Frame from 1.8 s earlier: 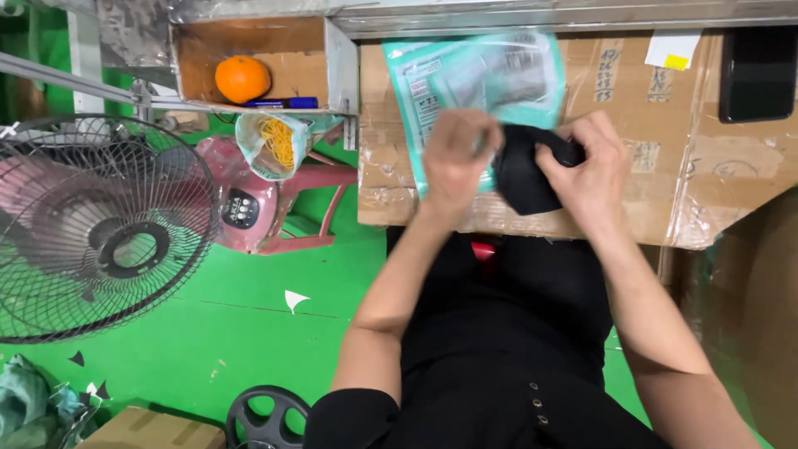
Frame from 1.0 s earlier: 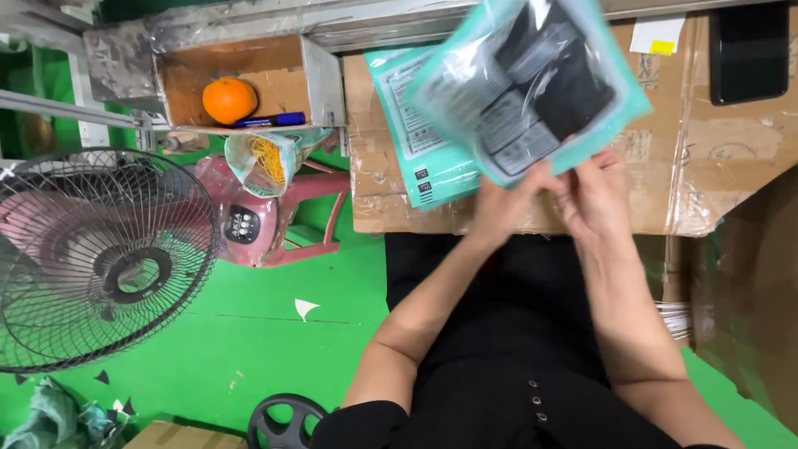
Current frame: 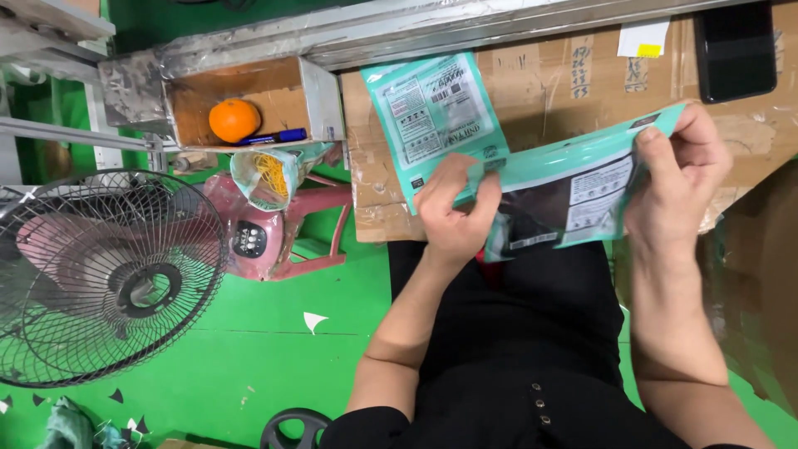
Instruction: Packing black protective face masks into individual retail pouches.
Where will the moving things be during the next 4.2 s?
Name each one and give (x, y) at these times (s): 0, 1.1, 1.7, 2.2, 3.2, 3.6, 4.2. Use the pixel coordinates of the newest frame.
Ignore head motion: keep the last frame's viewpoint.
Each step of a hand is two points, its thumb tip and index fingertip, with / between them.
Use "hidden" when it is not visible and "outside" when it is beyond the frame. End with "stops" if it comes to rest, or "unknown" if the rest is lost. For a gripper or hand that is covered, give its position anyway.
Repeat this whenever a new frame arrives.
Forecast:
stack of black face masks: hidden hidden (611, 166) (598, 164) (631, 178) (616, 168) (618, 175)
left hand: (492, 172)/(486, 169) outside (599, 206)/(574, 103) (586, 185)/(574, 120) (601, 200)/(583, 112) (590, 194)/(583, 132) (573, 194)/(544, 132)
right hand: (648, 130)/(650, 139) (751, 64)/outside (600, 200)/(673, 112) (588, 225)/(634, 125) (614, 195)/(671, 124) (583, 197)/(620, 146) (639, 179)/(668, 154)

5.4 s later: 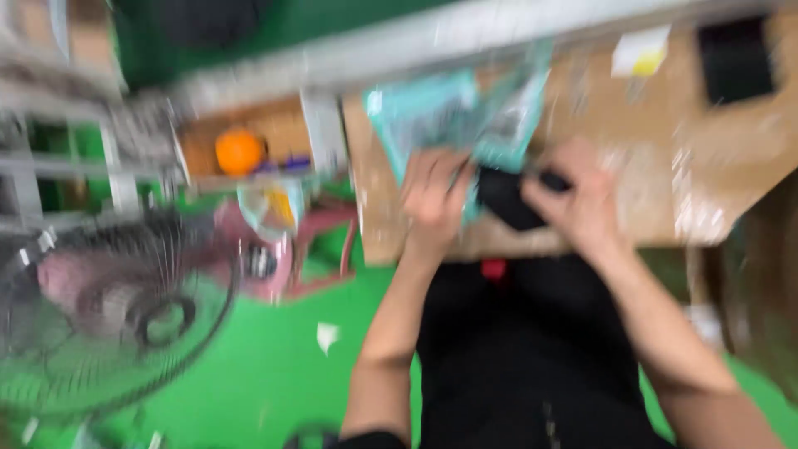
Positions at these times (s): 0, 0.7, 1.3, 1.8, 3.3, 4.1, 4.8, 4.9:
teal retail pouch: (499, 125) (439, 119) (525, 130) (544, 181) outside hidden hidden hidden
stack of black face masks: (517, 197) (502, 157) (519, 135) (526, 192) hidden hidden hidden hidden
stack of black face masks: hidden outside outside outside outside (609, 134) (632, 140) (643, 139)
left hand: (472, 163)/(468, 159) (473, 179)/(469, 168) (560, 249)/(560, 231) (470, 196)/(465, 186) outside (595, 193)/(568, 97) (611, 183)/(584, 95) (616, 184)/(602, 102)
right hand: (529, 182)/(540, 167) (532, 175)/(540, 148) (578, 161)/(588, 150) (614, 159)/(636, 128) (639, 52)/(664, 13) (602, 176)/(686, 104) (600, 179)/(675, 105) (611, 171)/(694, 96)

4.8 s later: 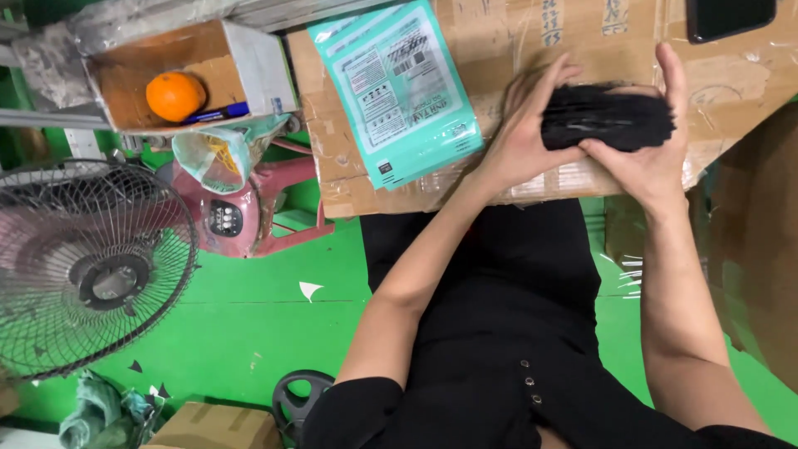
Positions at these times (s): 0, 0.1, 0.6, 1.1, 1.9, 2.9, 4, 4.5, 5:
teal retail pouch: (397, 94) (397, 94) (397, 94) (379, 104) (395, 185) (485, 91) (525, 144) (429, 158) outside
stack of black face masks: (607, 118) (621, 118) (611, 110) (506, 130) (429, 226) (499, 97) (485, 157) (375, 189) outside
left hand: (588, 152)/(562, 50) (593, 154)/(583, 58) (553, 165)/(543, 101) (402, 158)/(402, 150) (346, 272)/(305, 260) (534, 223)/(539, 208) (448, 128)/(449, 123) (352, 162)/(351, 156) (353, 10)/outside
right hand: (577, 147)/(666, 62) (589, 139)/(690, 50) (647, 115)/(662, 81) (541, 117)/(545, 112) (445, 213)/(461, 204) (519, 162)/(521, 150) (606, 80)/(608, 80) (465, 119)/(470, 111) (552, 29)/(563, 24)

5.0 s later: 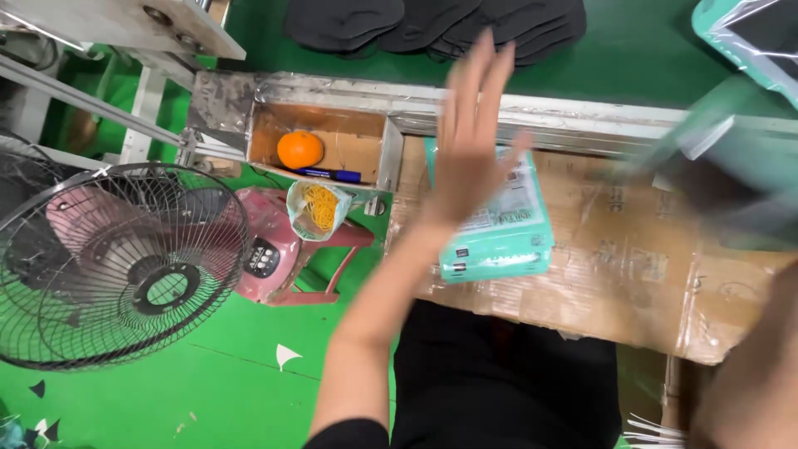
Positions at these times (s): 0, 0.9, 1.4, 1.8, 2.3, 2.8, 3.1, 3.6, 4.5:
teal retail pouch: (499, 215) (499, 215) (499, 215) (499, 215) (499, 215) (499, 215) (499, 215) (499, 215) (537, 198)
stack of black face masks: (499, 25) (665, 246) (660, 264) (686, 241) (738, 278) (691, 273) (683, 270) (677, 258) (560, 261)
single black face mask: hidden hidden (592, 58) (738, 45) (734, 192) hidden hidden hidden hidden
left hand: (536, 140)/(511, 58) (650, 281)/(656, 176) (562, 32)/(546, 29) (699, 22)/(681, 8) (679, 162)/(684, 147) (636, 305)/(653, 211) (639, 291)/(649, 215) (637, 273)/(634, 210) (529, 223)/(531, 214)
right hand: (715, 215)/(733, 216) (664, 281)/(718, 235) (665, 284)/(675, 275) (679, 252)/(700, 239) (728, 268)/(763, 259) (672, 284)/(783, 267) (650, 290)/(734, 248) (678, 277)/(700, 259) (574, 249)/(589, 251)

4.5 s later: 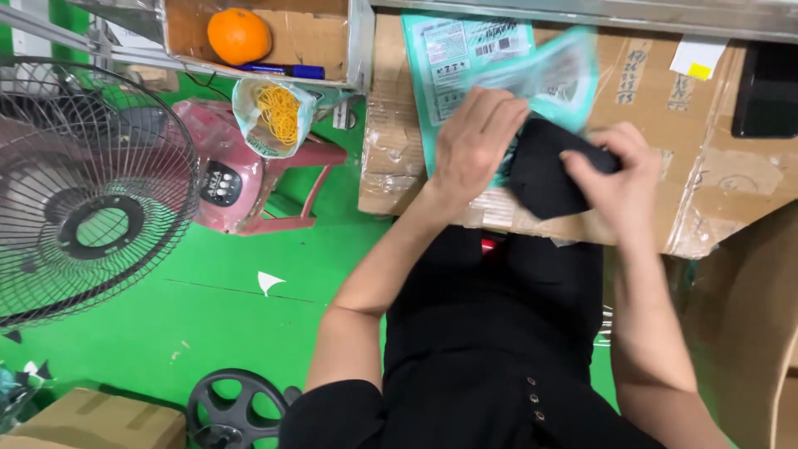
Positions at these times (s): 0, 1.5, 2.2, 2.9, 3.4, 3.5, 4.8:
teal retail pouch: (536, 87) (586, 172) (624, 205) (718, 141) hidden hidden hidden
stack of black face masks: (555, 168) hidden (576, 216) (654, 164) hidden hidden hidden
stack of black face masks: hidden outside outside outside outside outside (765, 157)
left hand: (523, 123)/(526, 111) (602, 189)/(612, 144) (557, 170)/(560, 164) (668, 135)/(684, 105) outside outside (617, 157)/(637, 136)
right hand: (573, 152)/(590, 153) (610, 193)/(638, 172) (700, 160)/(695, 162) (705, 133)/(750, 115) outside outside (753, 193)/(747, 193)

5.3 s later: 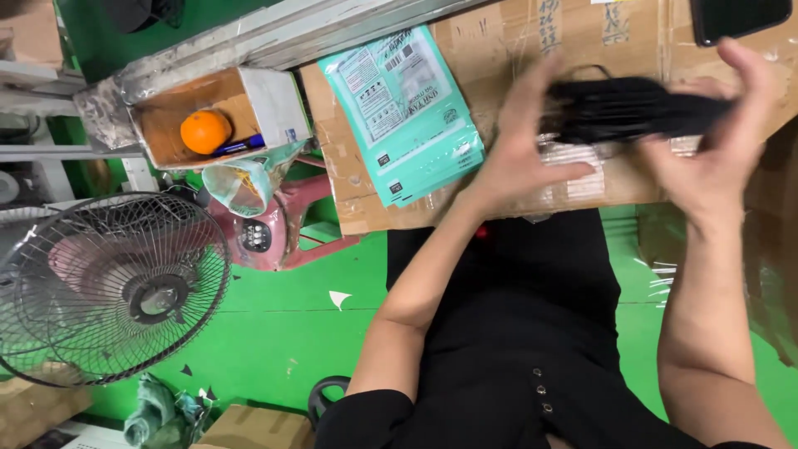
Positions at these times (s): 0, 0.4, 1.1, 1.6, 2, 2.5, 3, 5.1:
teal retail pouch: (401, 115) (401, 115) (392, 121) (369, 122) (377, 103) (408, 74) (443, 60) hidden
stack of black face masks: (633, 110) (624, 122) (617, 86) (439, 136) (461, 132) (463, 105) (438, 56) hidden
left hand: (589, 161)/(558, 54) (592, 155)/(568, 72) (418, 137)/(411, 126) (407, 138)/(405, 124) (424, 152)/(418, 150) (453, 146)/(447, 129) (512, 168)/(518, 155) (519, 34)/(538, 10)
right hand: (643, 133)/(711, 76) (592, 146)/(654, 75) (656, 101)/(705, 75) (462, 113)/(463, 93) (480, 122)/(497, 113) (480, 99)/(522, 54) (502, 105)/(505, 94) (578, 69)/(603, 15)

